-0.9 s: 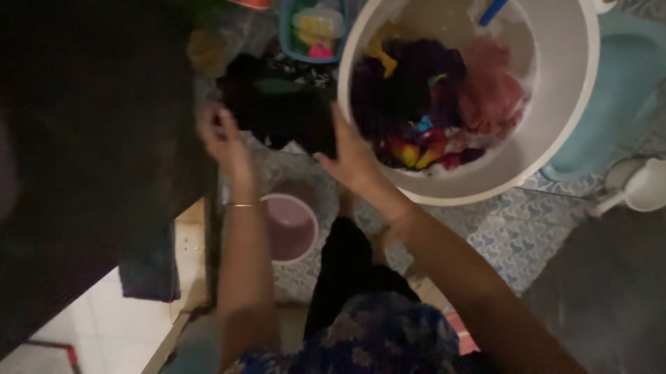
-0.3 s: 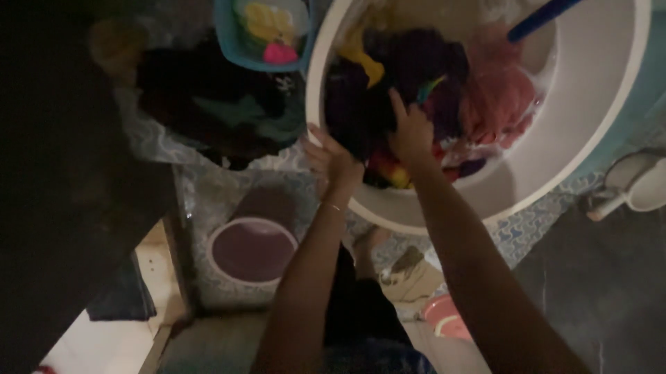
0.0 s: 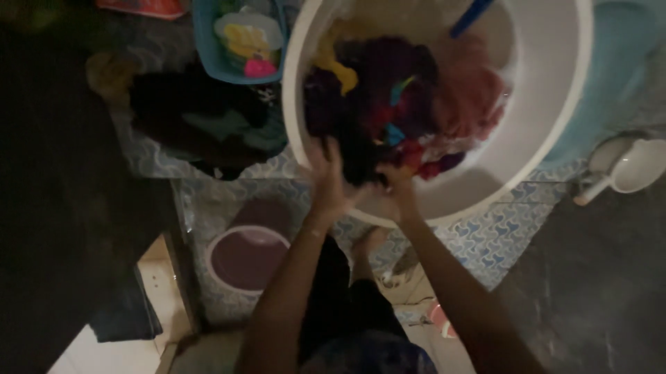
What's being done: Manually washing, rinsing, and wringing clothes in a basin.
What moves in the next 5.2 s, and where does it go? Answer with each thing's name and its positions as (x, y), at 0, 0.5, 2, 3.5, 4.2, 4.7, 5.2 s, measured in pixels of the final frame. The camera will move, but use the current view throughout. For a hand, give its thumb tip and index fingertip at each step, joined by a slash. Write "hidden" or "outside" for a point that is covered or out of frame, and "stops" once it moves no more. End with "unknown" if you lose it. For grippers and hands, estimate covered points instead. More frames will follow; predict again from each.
small black garment: (359, 158) (520, 305) outside hidden hidden hidden hidden
salmon pink garment: (468, 91) (468, 91) (468, 91) (465, 100) (483, 47) (481, 35) (481, 35)
purple rainbow tie-dye garment: (393, 109) (393, 109) (393, 109) (393, 109) (393, 109) (405, 124) (405, 118)
left hand: (367, 179)/(325, 138) (583, 352)/(575, 333) outside (335, 186)/(311, 187) (345, 182)/(316, 182) stops
right hand: (377, 185)/(380, 167) (560, 301)/(535, 263) (591, 372)/(600, 349) (465, 127)/(492, 117) (506, 48)/(503, 40) (455, 141)/(455, 138) (461, 155)/(450, 159)

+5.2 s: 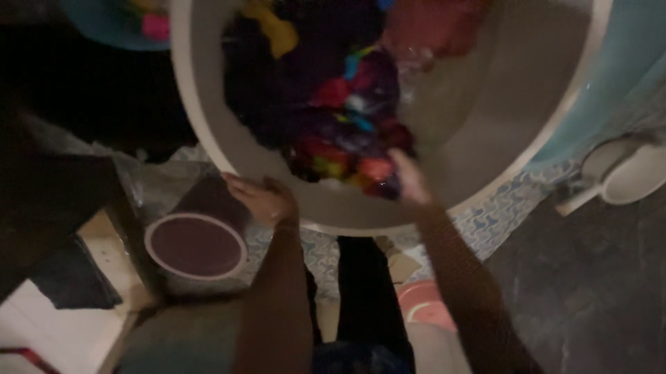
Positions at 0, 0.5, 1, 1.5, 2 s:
purple rainbow tie-dye garment: (341, 104) (397, 102) (396, 89) stops
small beige cloth: hidden (302, 140) (300, 131) (317, 178) outside
left hand: (261, 175)/(219, 175) (264, 178)/(228, 174) (257, 177)/(221, 172) (267, 176)/(227, 169) (395, 305)/(404, 276)
right hand: (401, 154)/(393, 156) (451, 145)/(477, 111) (300, 140)/(295, 132) (352, 203)/(345, 193) outside

